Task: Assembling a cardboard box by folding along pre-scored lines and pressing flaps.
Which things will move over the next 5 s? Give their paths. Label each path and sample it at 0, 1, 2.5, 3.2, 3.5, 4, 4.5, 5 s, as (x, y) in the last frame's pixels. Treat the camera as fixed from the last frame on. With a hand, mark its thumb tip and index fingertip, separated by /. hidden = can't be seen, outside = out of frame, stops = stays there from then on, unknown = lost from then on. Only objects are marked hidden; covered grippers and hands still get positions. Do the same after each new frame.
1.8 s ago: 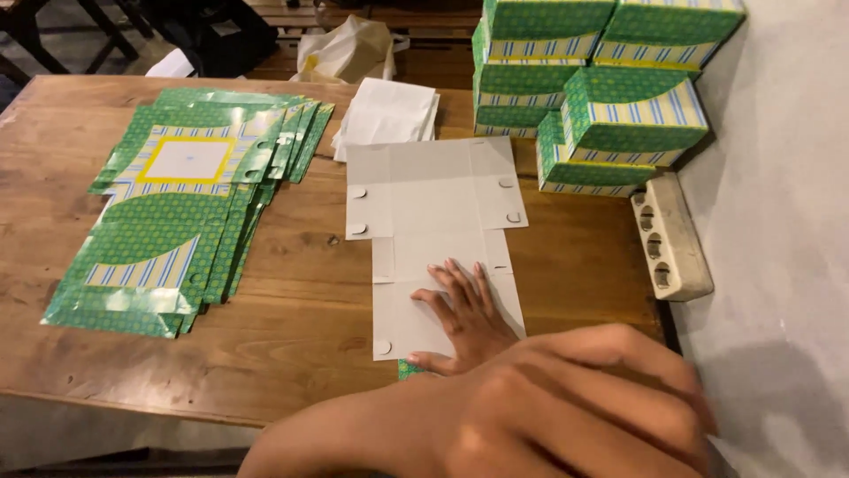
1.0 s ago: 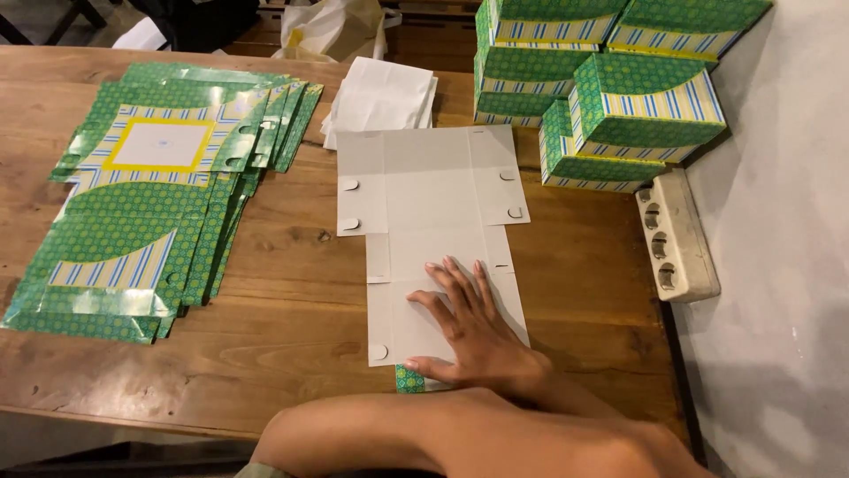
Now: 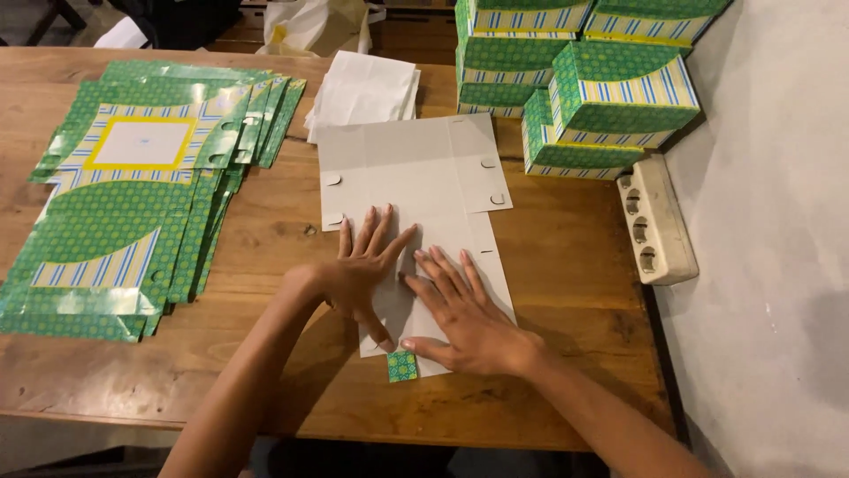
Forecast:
left hand: (395, 359)/(417, 224) (401, 381)/(423, 237) (404, 396)/(425, 239) (392, 359)/(427, 238) (392, 373)/(431, 240) (404, 397)/(429, 242) (390, 358)/(423, 236) (393, 376)/(421, 240)
right hand: (403, 347)/(402, 277) (401, 347)/(409, 286) (401, 350)/(410, 286) (400, 347)/(412, 292) (400, 349)/(416, 294) (404, 350)/(413, 290) (400, 348)/(412, 290) (411, 338)/(407, 293)

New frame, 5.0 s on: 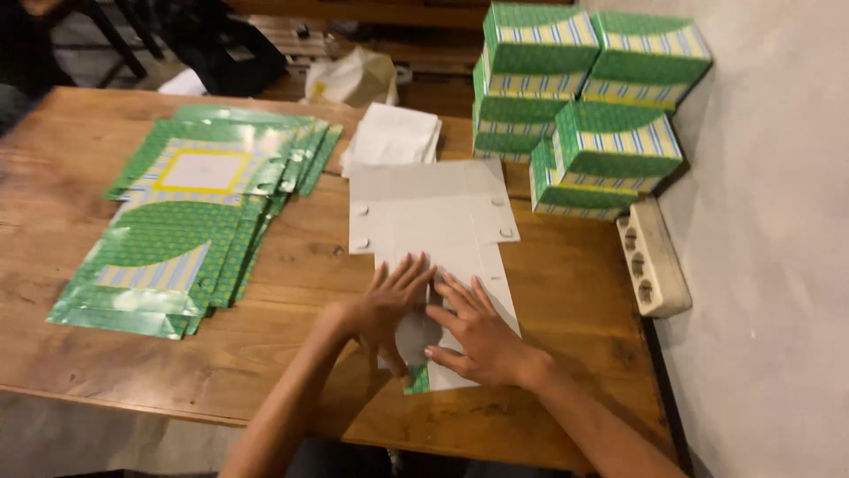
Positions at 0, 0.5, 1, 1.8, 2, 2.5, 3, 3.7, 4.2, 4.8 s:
flat cardboard box blank, grey inside with green patterned outside: (436, 264) (435, 281) (448, 302) (444, 294) (442, 292) (437, 283) (436, 287) (442, 281) stops
left hand: (406, 388)/(437, 265) (410, 411)/(446, 375) (425, 429)/(404, 419) (451, 390)/(420, 383) (470, 371)/(439, 362) (492, 357)/(497, 287) (476, 416)/(497, 297) (463, 385)/(484, 286) (482, 384)/(487, 282) (475, 386)/(486, 277)
right hand: (424, 352)/(423, 311) (533, 386)/(488, 362) (543, 398)/(545, 395) (507, 385)/(521, 380) (491, 394)/(488, 380) (504, 360)/(497, 308) (495, 325)/(503, 311) (502, 386)/(488, 305) (489, 373)/(490, 300) (484, 377)/(484, 297)

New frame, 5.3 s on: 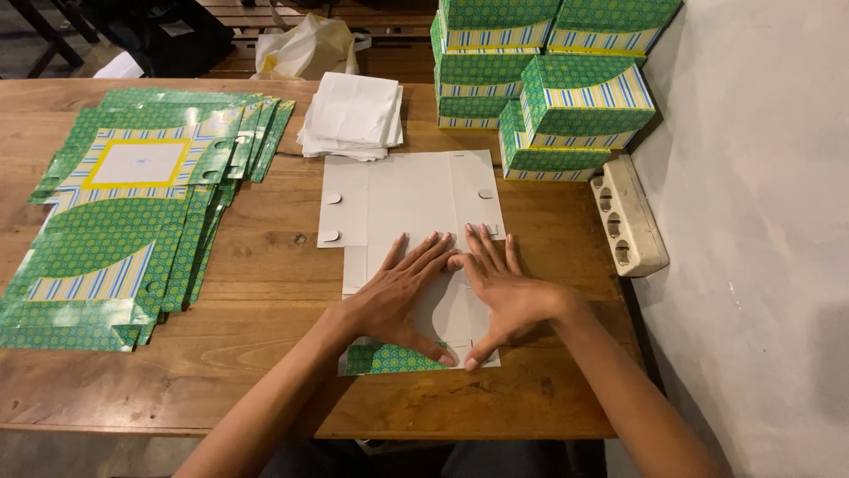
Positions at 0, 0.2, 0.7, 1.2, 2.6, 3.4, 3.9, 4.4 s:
left hand: (451, 372)/(457, 256) (452, 374)/(458, 256) (451, 373)/(459, 255) (449, 372)/(457, 257) (338, 398)/(347, 379) (368, 368)/(368, 351) (371, 351)/(374, 294) (372, 372)/(379, 290)
right hand: (461, 376)/(450, 269) (462, 368)/(452, 268) (461, 353)/(456, 271) (458, 374)/(450, 266) (437, 362)/(389, 329) (384, 364)/(385, 324) stops

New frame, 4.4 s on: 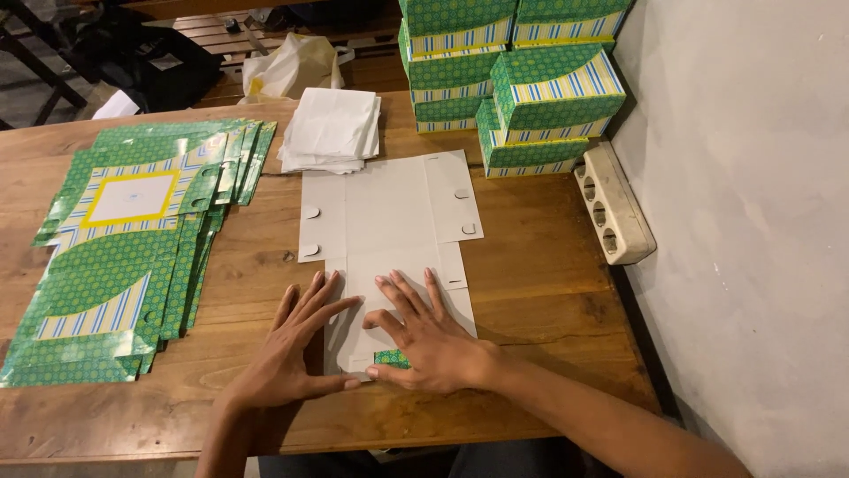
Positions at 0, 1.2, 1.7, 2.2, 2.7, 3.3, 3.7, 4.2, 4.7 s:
flat cardboard box blank, grey inside with green patterned outside: (394, 270) (395, 270) (393, 271) (392, 279) (396, 291) (396, 310) (397, 312) (399, 308) (401, 304)
left hand: (359, 383)/(360, 302) (361, 381)/(361, 302) (358, 376)/(359, 304) (369, 403)/(331, 346) (350, 433)/(366, 413) (357, 438)/(375, 442) (382, 453)/(396, 443) (450, 395)/(448, 364) (390, 253)/(361, 194)
right hand: (370, 371)/(371, 333) (370, 373)/(371, 332) (370, 373)/(370, 333) (454, 392)/(451, 330) (503, 383)/(496, 389) (489, 375)/(483, 393) (540, 392)/(519, 411) (496, 377)/(509, 366) (491, 379)/(504, 364)

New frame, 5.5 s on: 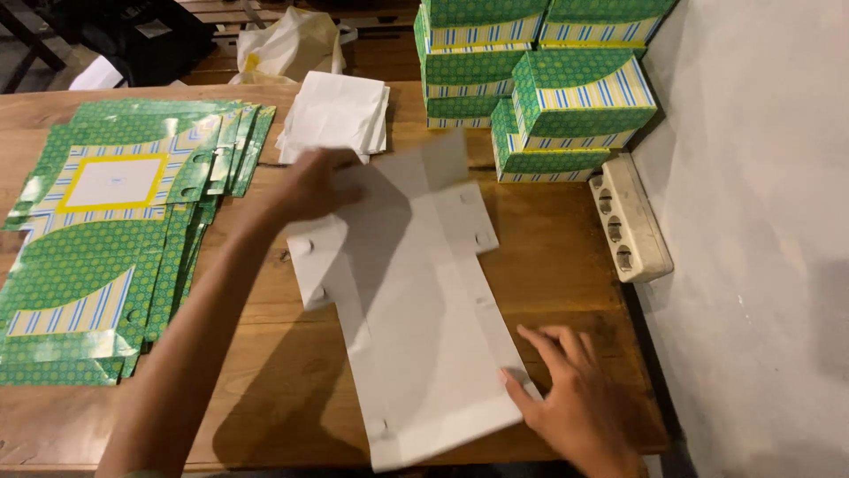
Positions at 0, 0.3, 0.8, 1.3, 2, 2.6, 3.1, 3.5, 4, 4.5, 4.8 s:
flat cardboard box blank, grey inside with green patterned outside: (409, 300) (390, 221) (378, 225) (379, 231) stops
left hand: (358, 192)/(356, 183) (342, 121)/(336, 102) (433, 334)/(436, 239) (435, 336)/(432, 233) (434, 313)/(429, 233) (430, 303)/(432, 256) (426, 292)/(426, 255) (426, 291)/(425, 256) (426, 294)/(425, 255) (426, 294)/(427, 246) (425, 295)/(426, 247)
right hand: (506, 375)/(519, 329) (468, 315)/(477, 298) (456, 304)/(461, 288) (454, 275)/(444, 247) (437, 260)/(433, 250) (432, 251)/(444, 230) (431, 293)/(432, 226) (434, 327)/(427, 228) (428, 271)/(428, 228) (432, 259)/(433, 229) (432, 301)/(430, 225)

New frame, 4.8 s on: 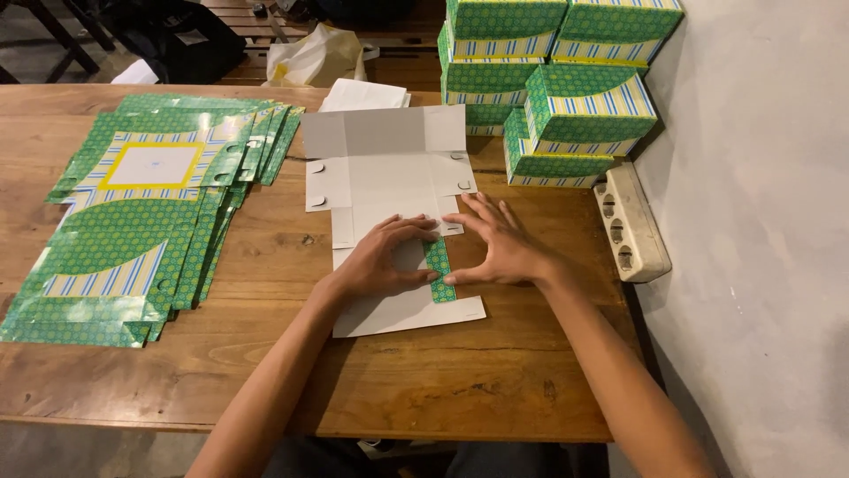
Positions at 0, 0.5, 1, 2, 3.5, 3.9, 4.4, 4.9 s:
left hand: (436, 281)/(439, 237) (436, 281)/(439, 236) (437, 281)/(440, 238) (436, 281)/(439, 239) (328, 262)/(315, 250) (353, 279)/(335, 258) (363, 271)/(331, 265) (354, 244)/(339, 246)
right hand: (442, 287)/(442, 219) (440, 280)/(441, 220) (442, 243)/(443, 222) (443, 299)/(443, 222) (444, 296)/(442, 221) (414, 293)/(396, 258) stops

